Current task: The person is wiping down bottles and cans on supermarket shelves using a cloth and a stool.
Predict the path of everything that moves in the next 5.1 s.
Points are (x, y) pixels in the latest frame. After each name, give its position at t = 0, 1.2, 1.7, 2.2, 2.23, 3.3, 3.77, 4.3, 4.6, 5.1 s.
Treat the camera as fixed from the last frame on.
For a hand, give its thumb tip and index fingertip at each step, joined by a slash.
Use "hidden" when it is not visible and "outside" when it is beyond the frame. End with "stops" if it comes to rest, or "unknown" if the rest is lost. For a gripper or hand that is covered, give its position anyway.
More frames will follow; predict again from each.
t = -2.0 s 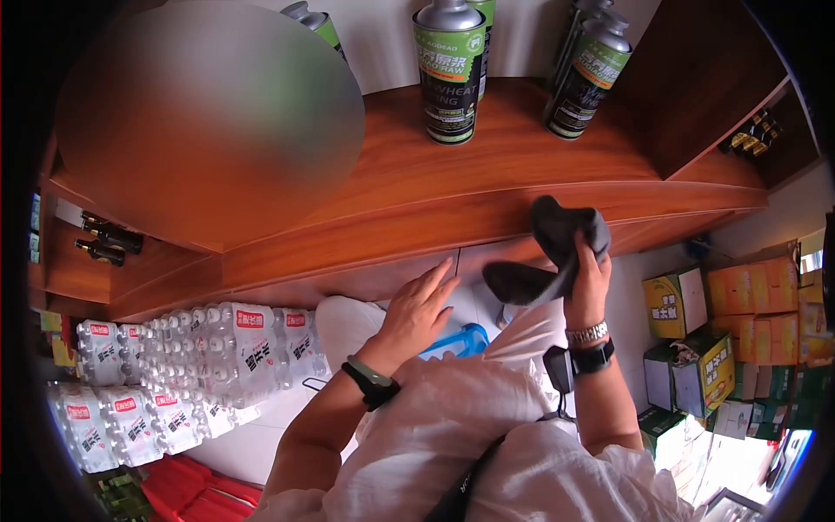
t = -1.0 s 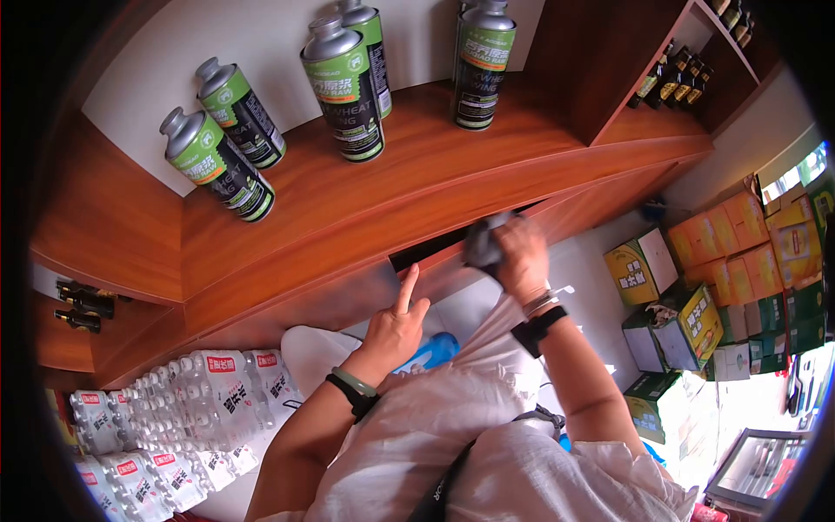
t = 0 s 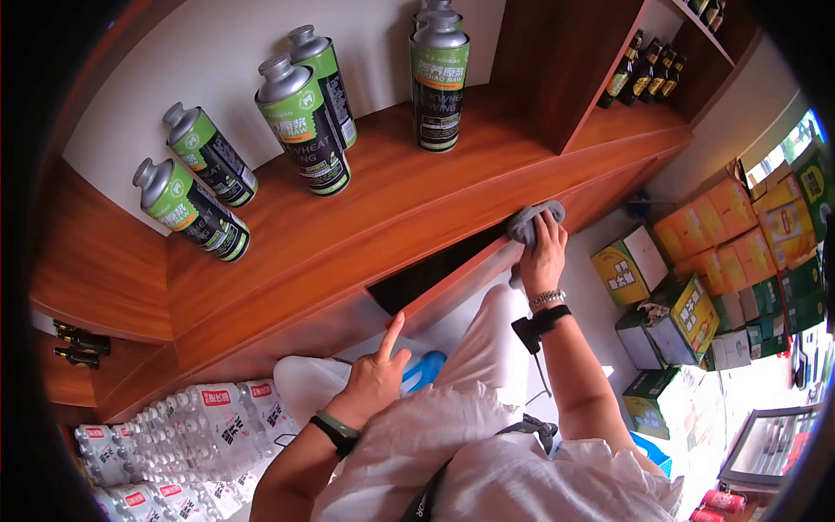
gray cleaning cloth: (531, 222) (526, 224) (394, 292) (392, 294) (392, 294) (376, 317) (303, 354) (242, 384) (216, 392) (207, 389)
wooden cabinet door: (298, 338) (298, 338) (298, 338) (278, 352) (279, 353) (285, 362) (280, 366) (278, 381) (293, 383) (290, 375)
left hand: (396, 362)/(398, 361) (390, 342)/(394, 342) (373, 335)/(373, 321) (353, 328)/(350, 322) (354, 328)/(350, 322) (367, 355)/(364, 340) (376, 359)/(374, 344) (365, 392)/(360, 371) (367, 396)/(367, 380) (382, 400)/(388, 386)
right hand: (540, 239)/(540, 212) (535, 241)/(529, 214) (416, 311)/(394, 279) (415, 307)/(392, 278) (415, 309)/(391, 279) (387, 318)/(368, 306) (344, 360)/(289, 347) (279, 386)/(233, 381) (236, 388)/(206, 379) (217, 389)/(197, 375)

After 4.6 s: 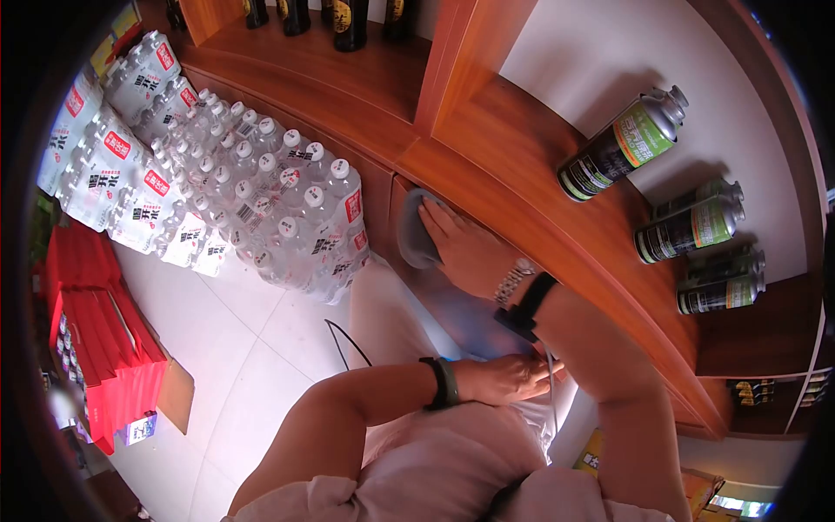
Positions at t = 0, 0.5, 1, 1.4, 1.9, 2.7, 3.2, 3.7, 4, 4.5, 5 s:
gray cleaning cloth: (417, 228) (402, 209) (501, 298) (595, 348) (647, 328) (465, 190) (375, 143) (567, 281) (639, 348) (670, 433) (677, 423)
wooden cabinet door: (450, 298) (431, 278) (434, 262) (437, 265) (447, 262) stops
left hand: (539, 390)/(550, 381) (511, 393)/(522, 388) (544, 388)/(564, 380) (551, 371)/(560, 365) (554, 340)/(564, 338) (449, 340)/(463, 328) (419, 348)/(434, 336) (446, 330)/(460, 320) (478, 316)/(491, 306) (484, 312)/(499, 303) (502, 288)/(515, 282)
right hand: (443, 254)/(429, 208) (413, 224)/(409, 187) (527, 334)/(505, 291) (619, 355)/(613, 335) (660, 357)/(666, 324) (461, 230)/(463, 182) (386, 189)/(374, 162) (571, 318)/(564, 293) (637, 370)/(637, 358) (673, 441)/(679, 433) (679, 434)/(686, 424)

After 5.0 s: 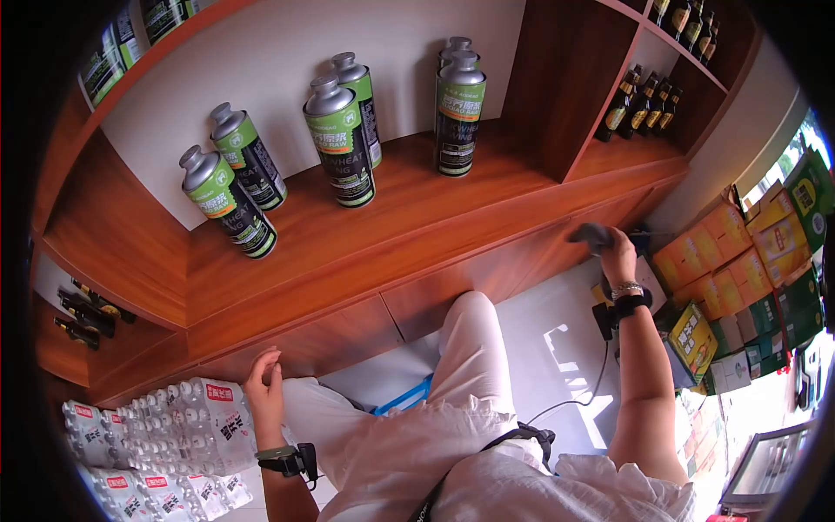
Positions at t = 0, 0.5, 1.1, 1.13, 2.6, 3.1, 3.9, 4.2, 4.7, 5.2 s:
gray cleaning cloth: (592, 239) (467, 229) (635, 215) (634, 213) (532, 261) (397, 293) (298, 285) (332, 324) (368, 317) (288, 332)
green and black beer can: (230, 204) (230, 204) (230, 204) (230, 204) (230, 204) (224, 200) (252, 296) (252, 323) (250, 333) (230, 329)
left hand: (275, 366)/(276, 355) (278, 320)/(282, 314) (271, 294)/(276, 288) (271, 295)/(275, 289) (243, 236)/(196, 222) (238, 185)/(192, 176) (284, 323)/(247, 265) (233, 352)/(234, 272) (178, 341)/(205, 292) (212, 341)/(205, 314)
right hand: (607, 243)/(602, 227) (491, 255)/(472, 229) (645, 213)/(646, 204) (645, 214)/(644, 203) (554, 246)/(556, 224) (407, 244)/(401, 240) (291, 323)/(291, 248) (317, 282)/(303, 280) (378, 299)/(358, 294) (284, 352)/(276, 301)

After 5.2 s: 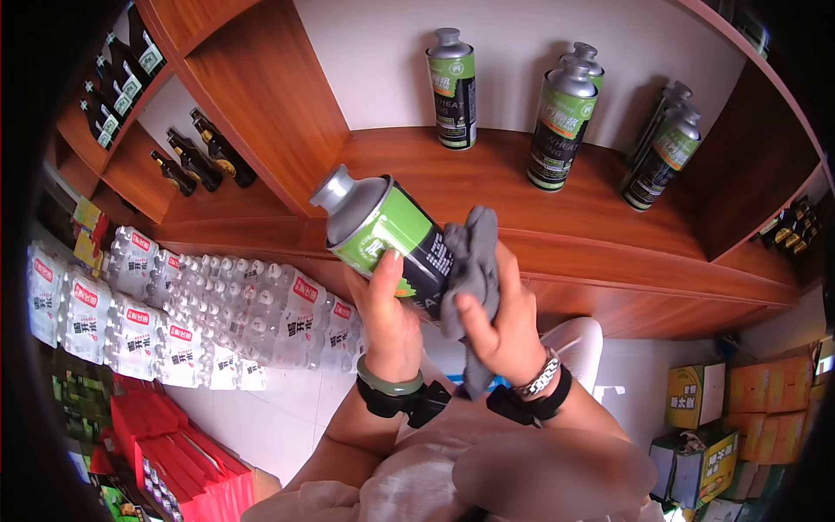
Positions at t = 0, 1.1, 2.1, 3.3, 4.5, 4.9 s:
gray cleaning cloth: (472, 281) (502, 309) (529, 345) (527, 347) (556, 343) (578, 359)
green and black beer can: (398, 245) (423, 272) (410, 242) (397, 196) (377, 132) (377, 132)
left hand: (384, 250)/(376, 216) (360, 234)/(399, 227) (357, 228)/(372, 201) (359, 170)/(349, 156) (411, 114)/(347, 85) (596, 126)/(541, 71)
right hand: (458, 297)/(473, 243) (460, 372)/(481, 319) (536, 311)/(514, 305) (533, 332)/(518, 313) (570, 313)/(546, 313) (593, 320)/(568, 319)

